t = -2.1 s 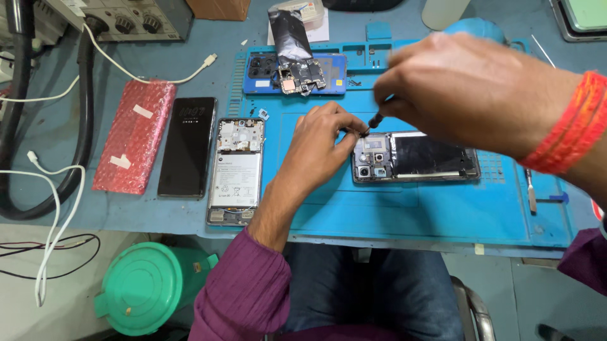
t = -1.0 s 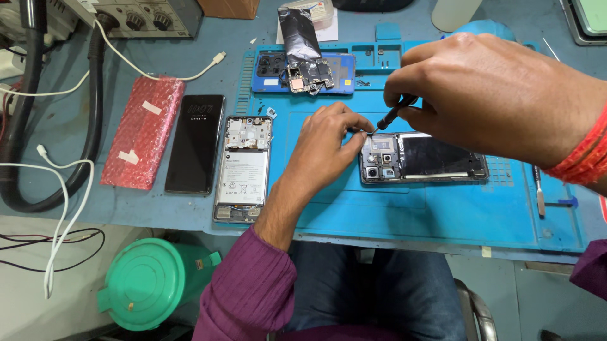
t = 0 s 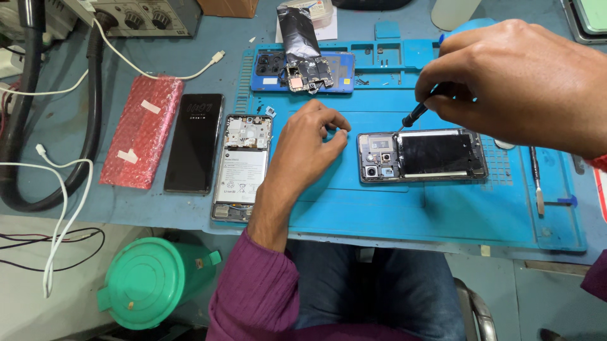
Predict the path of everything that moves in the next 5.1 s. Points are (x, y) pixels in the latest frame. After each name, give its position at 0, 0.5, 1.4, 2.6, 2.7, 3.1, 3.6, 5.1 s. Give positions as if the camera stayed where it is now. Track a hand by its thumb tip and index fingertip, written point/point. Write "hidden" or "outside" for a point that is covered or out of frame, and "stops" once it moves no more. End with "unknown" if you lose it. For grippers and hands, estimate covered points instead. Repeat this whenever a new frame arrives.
black precision screwdriver: (417, 112) (418, 114) (419, 111) (420, 117) (417, 116) (422, 117) (422, 113) (379, 113)
left hand: (343, 135)/(346, 128) (340, 137)/(343, 132) (376, 193)/(384, 131) (373, 192)/(383, 143) (373, 191)/(383, 144) (374, 192)/(384, 143) (376, 162)/(373, 130) (356, 147)/(353, 136)
right hand: (441, 104)/(433, 94) (432, 103)/(456, 102) (422, 122)/(429, 101) (425, 119)/(434, 97) (430, 121)/(427, 104) (429, 123)/(433, 98) (441, 116)/(434, 96) (381, 105)/(400, 95)

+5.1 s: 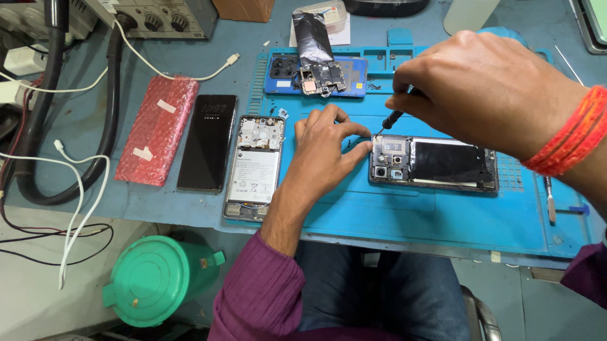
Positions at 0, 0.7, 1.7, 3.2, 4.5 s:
black precision screwdriver: (396, 115) (394, 121) (397, 120) (398, 115) (415, 121)
right hand: (398, 107)/(416, 97) (402, 116)/(417, 107) (408, 112)/(418, 105) (410, 121)/(402, 107) (438, 112)/(433, 102)

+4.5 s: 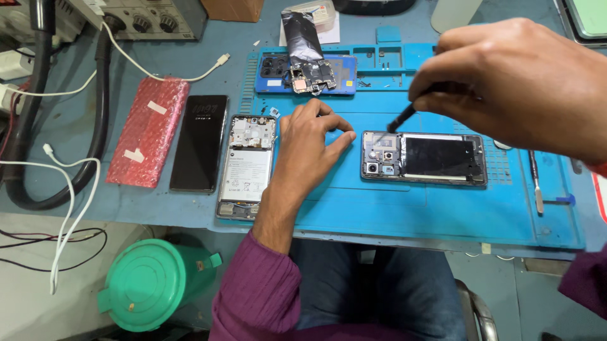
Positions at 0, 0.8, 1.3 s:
black precision screwdriver: (404, 115) (423, 134) (416, 136)
right hand: (425, 105)/(420, 96) (439, 122)/(443, 117) (426, 133)/(417, 124)

